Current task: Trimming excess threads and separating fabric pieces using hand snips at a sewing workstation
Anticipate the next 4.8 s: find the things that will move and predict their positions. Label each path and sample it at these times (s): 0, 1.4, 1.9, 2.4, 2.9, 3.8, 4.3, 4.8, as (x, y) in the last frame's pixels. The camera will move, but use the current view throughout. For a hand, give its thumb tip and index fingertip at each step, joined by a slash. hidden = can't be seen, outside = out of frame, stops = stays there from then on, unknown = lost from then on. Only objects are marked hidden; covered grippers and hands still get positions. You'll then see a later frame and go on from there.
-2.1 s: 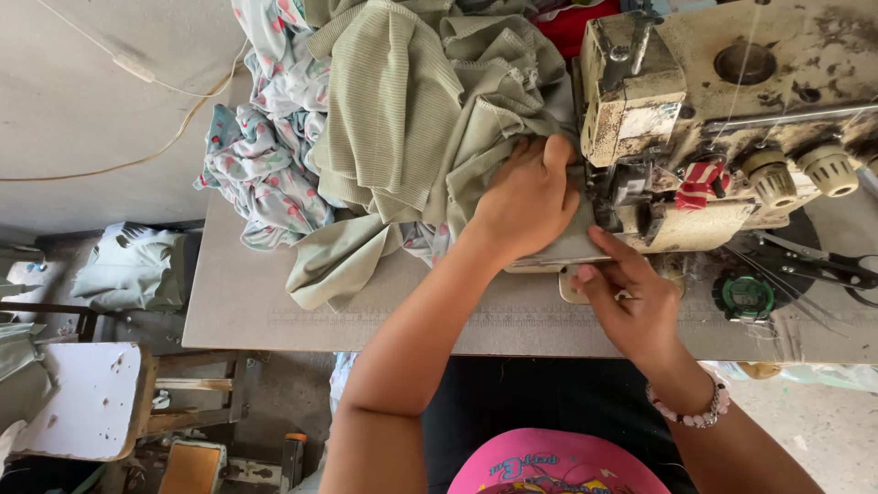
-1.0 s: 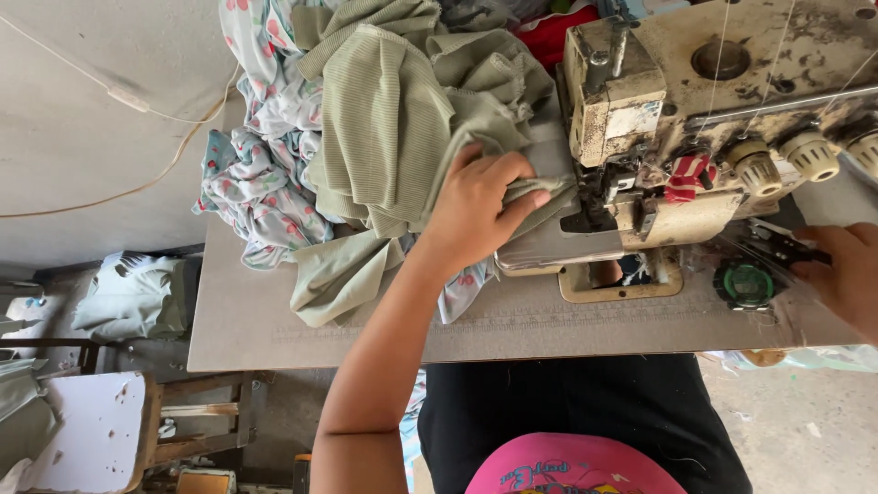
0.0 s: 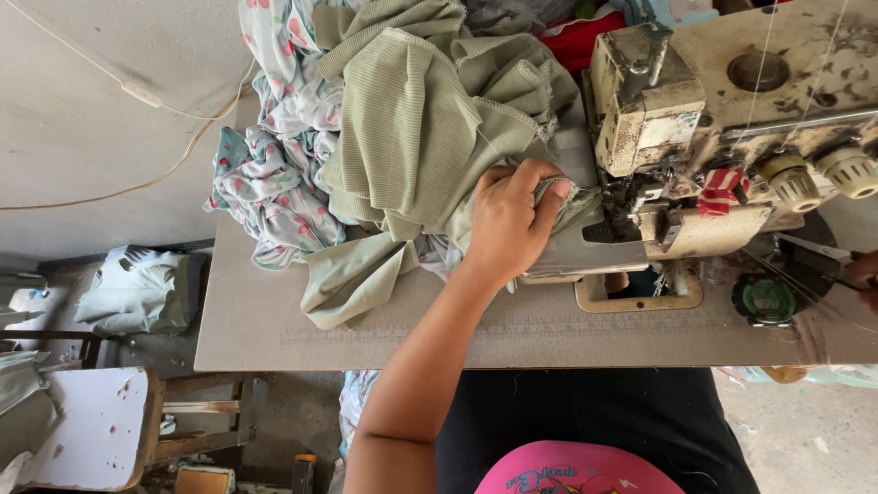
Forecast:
black thread snips: (830, 270) (614, 217) (632, 236) (588, 280) stops
green ribbed fabric piece: (549, 206) (527, 204) (526, 209) (488, 214) (475, 213) stops
left hand: (565, 184)/(557, 181) (561, 186)/(552, 183) (480, 174)/(481, 175) (420, 162)/(422, 174) (381, 162)/(387, 199) (382, 161)/(390, 197) (382, 159)/(388, 198) (382, 159)/(394, 192)
right hand: (826, 294)/(825, 258) (618, 224)/(639, 215) (631, 249)/(657, 240) (601, 262)/(587, 261) (591, 264)/(588, 260) stops

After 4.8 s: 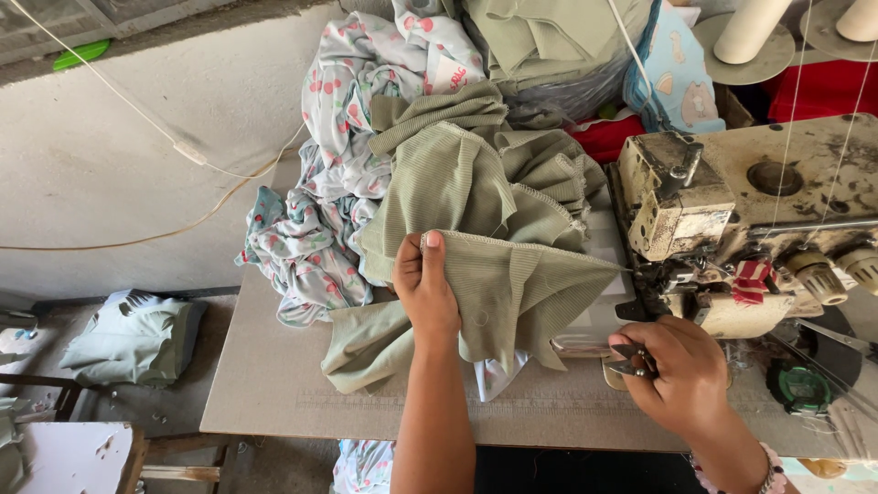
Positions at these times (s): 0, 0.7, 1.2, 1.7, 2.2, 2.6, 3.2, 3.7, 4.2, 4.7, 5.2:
black thread snips: (634, 360) (631, 359) (649, 360) (678, 340) (637, 304) (666, 330) (647, 331) (700, 328) (832, 367) (768, 482) (686, 386)
green ribbed fabric piece: (516, 288) (519, 288) (529, 283) (524, 287) (541, 331) (552, 336) (566, 351) (618, 364) (651, 376) (624, 394) (597, 359)
left hand: (432, 233)/(438, 263) (446, 234)/(445, 246) (588, 302)/(603, 278) (566, 291)/(570, 275) (569, 317)/(570, 316) (571, 332)/(568, 329) (582, 353)/(576, 346) (614, 365)/(624, 334) (561, 331)/(547, 322) (578, 287)/(577, 298) (608, 284)/(603, 287)
right hand: (622, 343)/(623, 341) (622, 342)/(621, 342) (632, 344)/(633, 335) (662, 357)/(675, 323) (637, 308)/(644, 295) (653, 348)/(684, 319) (631, 337)/(646, 326) (662, 354)/(661, 349) (776, 367)/(781, 350) outside/(713, 454) (637, 380)/(660, 354)

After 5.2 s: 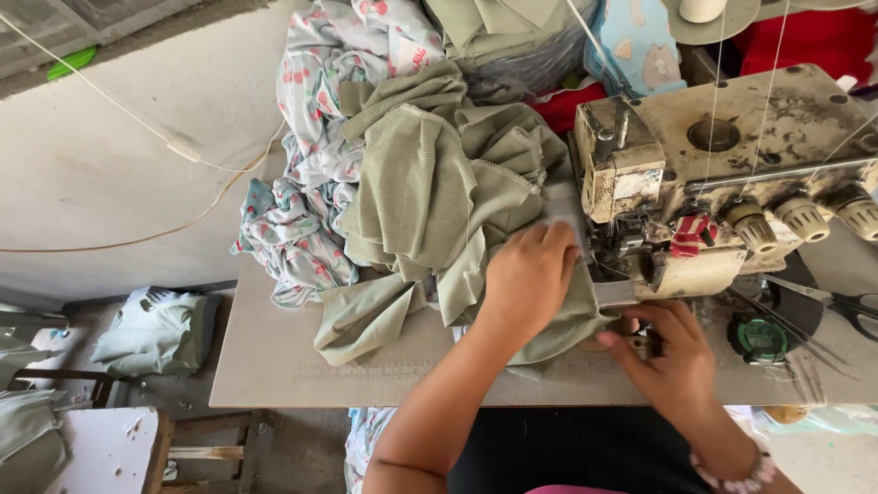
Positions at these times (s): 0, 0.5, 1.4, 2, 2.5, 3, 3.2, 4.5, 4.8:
black thread snips: (649, 339) (668, 366) (668, 364) (682, 366) (680, 371) (724, 360) (715, 363) (675, 377) (659, 390)
green ribbed fabric piece: (562, 318) (593, 345) (606, 360) (607, 353) (604, 355) (639, 348) (633, 348) (611, 346) (600, 355)
left hand: (567, 246)/(562, 249) (605, 298)/(586, 256) (622, 299)/(576, 232) (586, 290)/(578, 237) (585, 291)/(556, 210) (621, 284)/(570, 200) (609, 292)/(572, 201) (609, 286)/(596, 259) (592, 298)/(589, 259)
right hand: (603, 336)/(625, 311) (626, 368)/(620, 339) (633, 377)/(617, 357) (645, 378)/(623, 356) (644, 384)/(622, 363) (689, 371)/(666, 349) (681, 379)/(661, 360) (641, 380)/(637, 369) (619, 388)/(615, 378)

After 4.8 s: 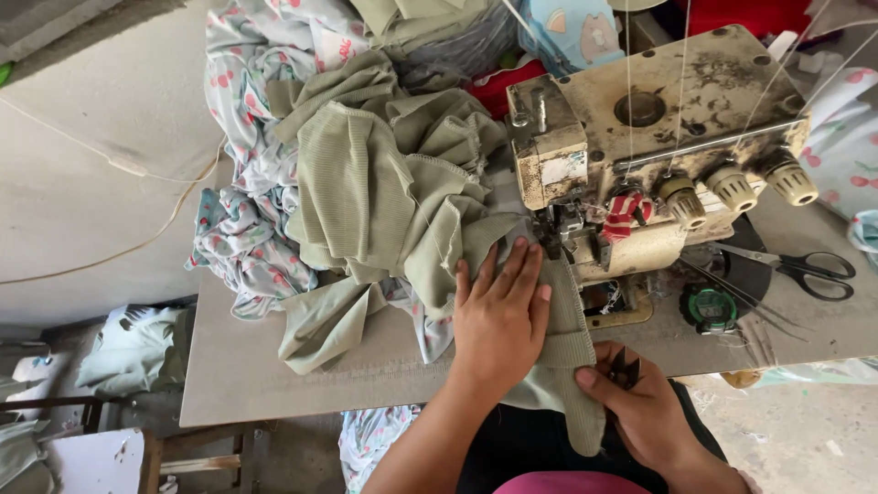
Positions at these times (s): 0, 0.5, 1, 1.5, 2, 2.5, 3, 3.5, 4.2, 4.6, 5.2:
black thread snips: (623, 370) (602, 327) (610, 357) (607, 339) (609, 347) (609, 326) (590, 315) (611, 319) (531, 263) (669, 308) (847, 366)
green ribbed fabric piece: (560, 343) (531, 292) (498, 275) (488, 263) (478, 254) (473, 240) (474, 211) (471, 190) (483, 330) (490, 356) (528, 409)
left hand: (543, 288)/(538, 248) (532, 247)/(520, 199) (591, 336)/(565, 298) (571, 314)/(557, 273) (567, 308)/(552, 266) (534, 273)/(531, 248) (526, 230)/(511, 208) (484, 203)/(466, 211) (476, 316)/(466, 329) (467, 342)/(464, 301) (517, 435)/(508, 428)
right hand: (584, 372)/(580, 362) (570, 324)/(565, 319) (575, 359)/(581, 370) (573, 333)/(569, 332) (571, 342)/(567, 334) (569, 319)/(564, 310) (564, 298)/(560, 274) (596, 337)/(600, 302) (538, 268)/(563, 286) (695, 369)/(680, 354) (788, 374)/(812, 365)

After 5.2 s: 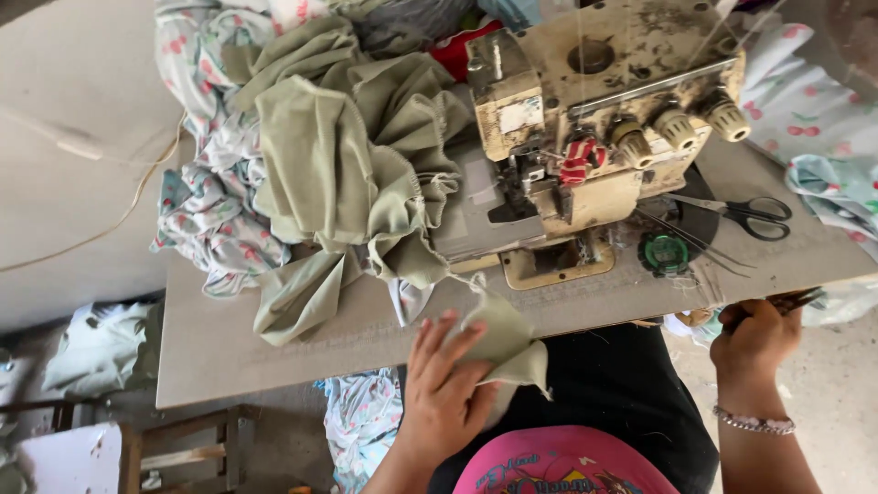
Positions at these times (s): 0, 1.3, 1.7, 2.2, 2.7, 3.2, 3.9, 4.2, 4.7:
black thread snips: (793, 301) (725, 451) (822, 393) (773, 406) (733, 416) (691, 420) (630, 425) (736, 426) hidden
green ribbed fabric piece: (505, 346) outside outside outside (620, 374) (581, 377) stops
green ribbed fabric piece: (407, 247) (422, 300) (447, 330) outside (438, 392) (470, 403) (557, 439) (588, 444) (685, 412)
green ribbed fabric piece: hidden hidden hidden (391, 330) (391, 330) (391, 330) (391, 330) (391, 330) (441, 418)
left hand: (496, 377)/(488, 372) (624, 437)/(606, 418) (489, 412)/(480, 401) outside/(454, 485) (506, 414)/(492, 407) (519, 428)/(513, 432) (555, 441)/(545, 430) (537, 437)/(515, 436) (475, 376)/(465, 381)
right hand: (742, 313)/(763, 303) (676, 441)/(670, 431) (785, 408)/(789, 410) (809, 438)/(821, 447) (715, 409)/(711, 391) (585, 423)/(595, 411) (596, 437)/(601, 436) (693, 429)/(697, 435) (797, 352)/(792, 349)

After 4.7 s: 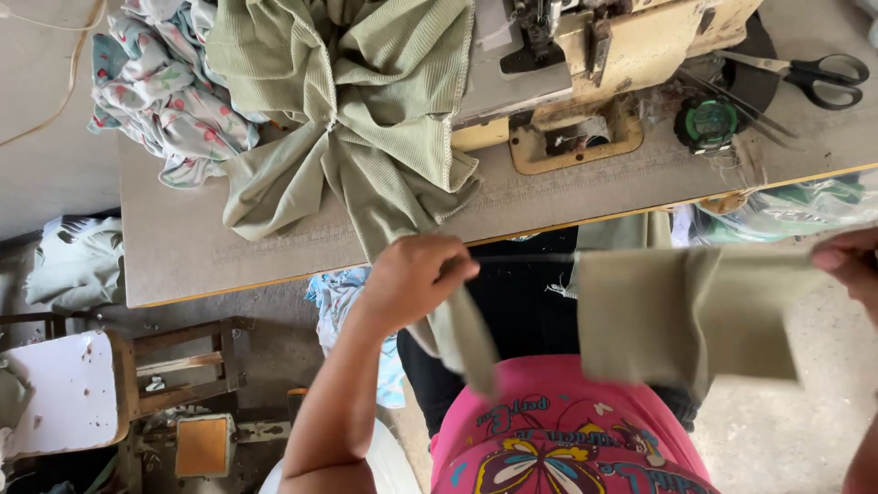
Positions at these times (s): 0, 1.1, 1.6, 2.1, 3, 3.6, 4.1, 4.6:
black thread snips: hidden (556, 300) (725, 315) (651, 306) (558, 296) hidden hidden (840, 278)
green ribbed fabric piece: (686, 313) (618, 259) (618, 259) (618, 259) hidden hidden hidden hidden
green ribbed fabric piece: (439, 302) (430, 298) (577, 328) (679, 342) (641, 262) stops
green ribbed fabric piece: hidden (403, 211) (403, 211) (432, 228) (506, 294) hidden hidden (676, 322)
green ribbed fabric piece: hidden hidden hidden hidden (461, 244) (477, 255) (490, 250) (492, 313)
left hand: (475, 268)/(464, 273) (497, 336)/(488, 332) (532, 330)/(527, 324) (513, 310)/(484, 306) (543, 331)/(528, 329) (553, 332)/(524, 316) (608, 329)/(580, 315) (514, 267)/(515, 271)
right hand: (817, 253)/(810, 251) (547, 313)/(555, 305) (683, 324)/(675, 319) (796, 271)/(795, 268) (574, 313)/(584, 308) unknown

